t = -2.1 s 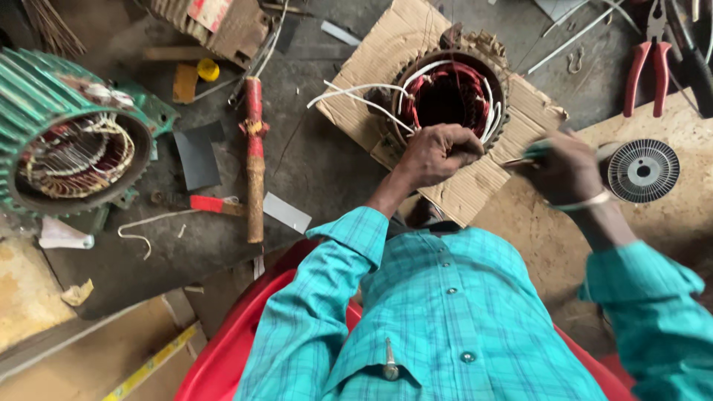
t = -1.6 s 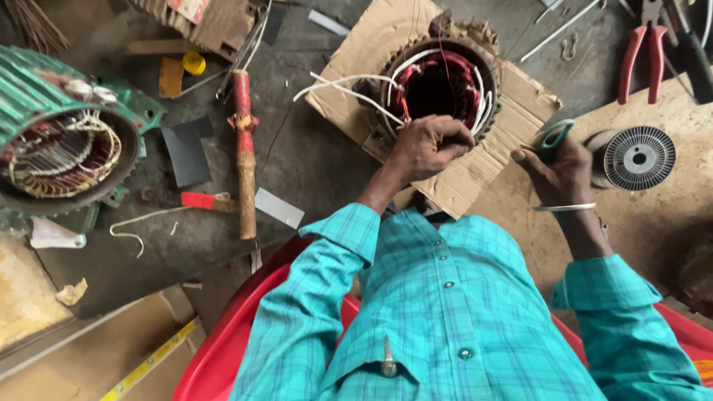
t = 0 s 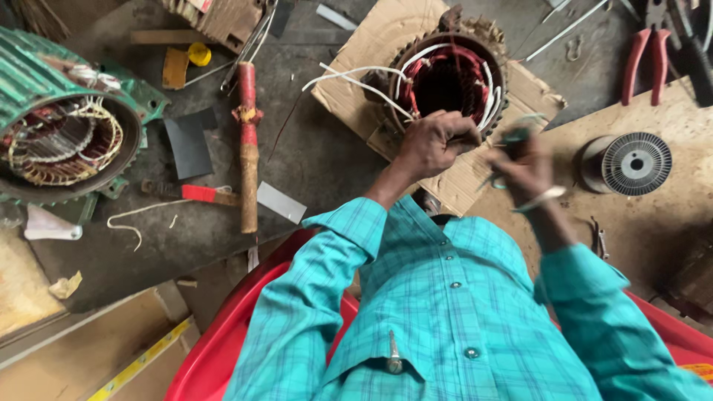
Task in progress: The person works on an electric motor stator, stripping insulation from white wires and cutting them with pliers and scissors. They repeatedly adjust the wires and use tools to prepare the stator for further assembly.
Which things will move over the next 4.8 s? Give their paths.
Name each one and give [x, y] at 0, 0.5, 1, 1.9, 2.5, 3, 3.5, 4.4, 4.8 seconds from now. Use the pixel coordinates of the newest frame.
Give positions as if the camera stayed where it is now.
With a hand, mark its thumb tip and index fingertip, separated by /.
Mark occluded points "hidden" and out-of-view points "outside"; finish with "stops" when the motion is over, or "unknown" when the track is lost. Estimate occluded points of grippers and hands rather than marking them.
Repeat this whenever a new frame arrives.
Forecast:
teal-handled scissors: [509, 150] [506, 135] [520, 143] [524, 172] [497, 148] [538, 140] [542, 132] [543, 133] [539, 125]
right hand: [488, 157]/[507, 139] [481, 160]/[502, 134] [492, 163]/[507, 144] [517, 137]/[514, 150] [488, 140]/[493, 146] [503, 156]/[527, 135] [505, 149]/[520, 136] [499, 146]/[516, 136] [504, 132]/[531, 123]

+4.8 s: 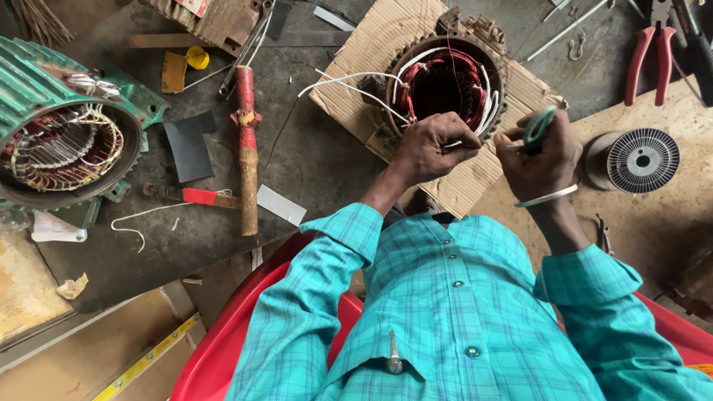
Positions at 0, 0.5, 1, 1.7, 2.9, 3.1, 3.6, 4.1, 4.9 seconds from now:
teal-handled scissors: [535, 131] [529, 150] [528, 137] [534, 148] [525, 153] [506, 152] [539, 151] [512, 144] [491, 152]
right hand: [500, 138]/[527, 129] [503, 151]/[523, 129] [493, 158]/[513, 141] [507, 155]/[506, 156] [492, 155]/[512, 149] [476, 174]/[502, 151] [500, 155]/[520, 140] [490, 139]/[517, 123] [478, 146]/[488, 141]

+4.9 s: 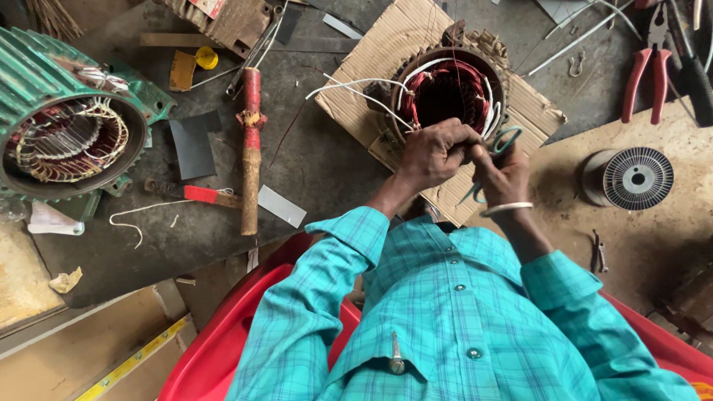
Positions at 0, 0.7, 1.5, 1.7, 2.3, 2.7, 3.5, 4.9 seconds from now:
teal-handled scissors: [492, 158] [522, 163] [565, 157] [501, 186] [519, 201] [535, 166] [591, 208] [474, 125]
left hand: [470, 147]/[479, 142] [476, 151]/[477, 148] [479, 152]/[477, 147] [481, 160]/[478, 156] [466, 162]/[475, 162] [474, 156]/[473, 157] [456, 129]/[452, 128] [449, 140]/[454, 135]
right hand: [480, 152]/[489, 148] [503, 173]/[518, 156] [533, 159]/[561, 151] [496, 174]/[500, 174] [533, 163]/[524, 178] [503, 171]/[521, 166] [555, 205]/[577, 209] [476, 128]/[475, 120]

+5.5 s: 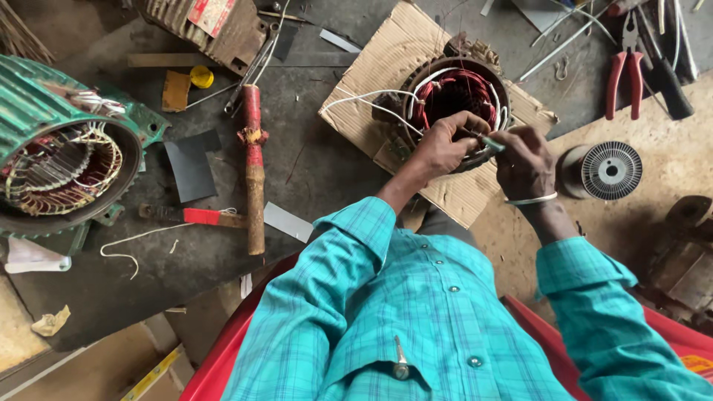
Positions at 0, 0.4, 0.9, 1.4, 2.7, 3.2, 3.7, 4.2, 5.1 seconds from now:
teal-handled scissors: [490, 143] [493, 142] [539, 133] [555, 162] [549, 158] [511, 221] [505, 217] [542, 178] [511, 207]
left hand: [472, 142]/[485, 131] [477, 140]/[488, 127] [484, 143]/[485, 137] [487, 151]/[489, 144] [486, 164]/[484, 158] [481, 166]/[489, 163] [485, 163]/[488, 162] [485, 166]/[483, 163] [427, 176]/[423, 163]
right hand: [499, 142]/[494, 130] [504, 141]/[500, 131] [530, 132]/[535, 126] [548, 122]/[549, 127] [525, 173]/[542, 160] [535, 176]/[522, 195] [527, 176]/[512, 190] [502, 193]/[531, 173] [504, 206]/[507, 203]

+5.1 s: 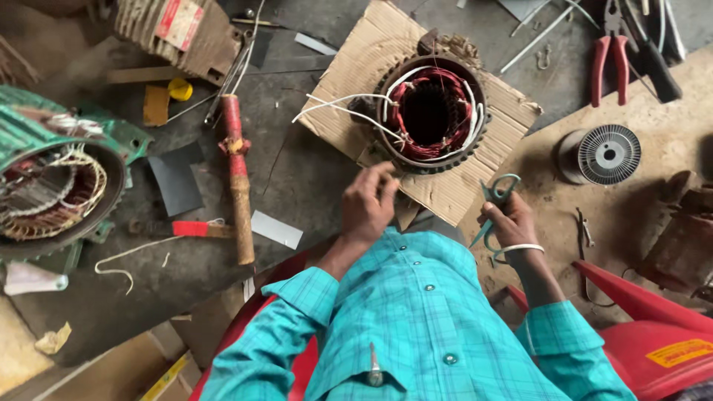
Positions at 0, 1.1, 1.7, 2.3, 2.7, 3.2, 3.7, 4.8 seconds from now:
teal-handled scissors: [495, 204] [452, 142] [439, 138] [437, 141] [438, 152] [451, 168] [457, 191] [453, 125]
left hand: [400, 180]/[396, 167] [418, 151]/[424, 144] [414, 153]/[422, 141] [424, 156]/[429, 142] [424, 157]/[427, 145] [428, 153]/[428, 144] [423, 144]/[421, 138] [427, 147]/[429, 137]
right hand: [487, 204]/[491, 201] [433, 161]/[451, 133] [426, 154]/[446, 138] [427, 167]/[439, 142] [434, 164]/[439, 144] [441, 147]/[442, 153] [459, 142]/[452, 161] [442, 156]/[461, 136]

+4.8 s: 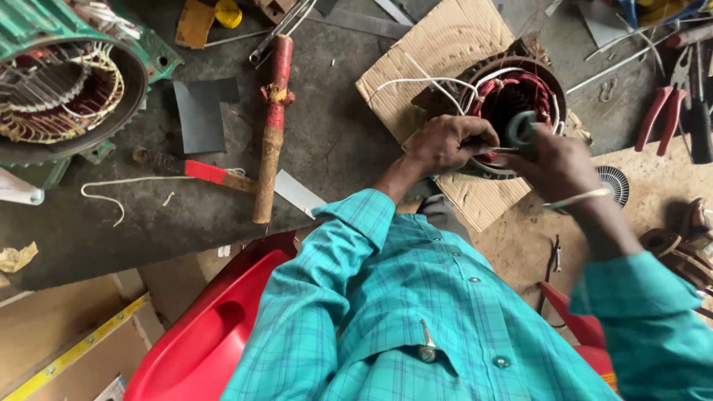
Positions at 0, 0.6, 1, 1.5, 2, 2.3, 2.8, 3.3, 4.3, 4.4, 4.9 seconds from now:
teal-handled scissors: [519, 136] [511, 150] [536, 110] [512, 167] [518, 154] [500, 146] [546, 145] [527, 126] [517, 145] [542, 154] [536, 135]
right hand: [498, 166]/[520, 149] [506, 172]/[513, 144] [512, 136]/[504, 143] [500, 148]/[500, 164] [497, 156]/[507, 162] [494, 171]/[524, 151] [517, 150]/[532, 143] [516, 141]/[547, 119] [492, 158]/[514, 150] [508, 156]/[533, 154] [503, 170]/[526, 138]

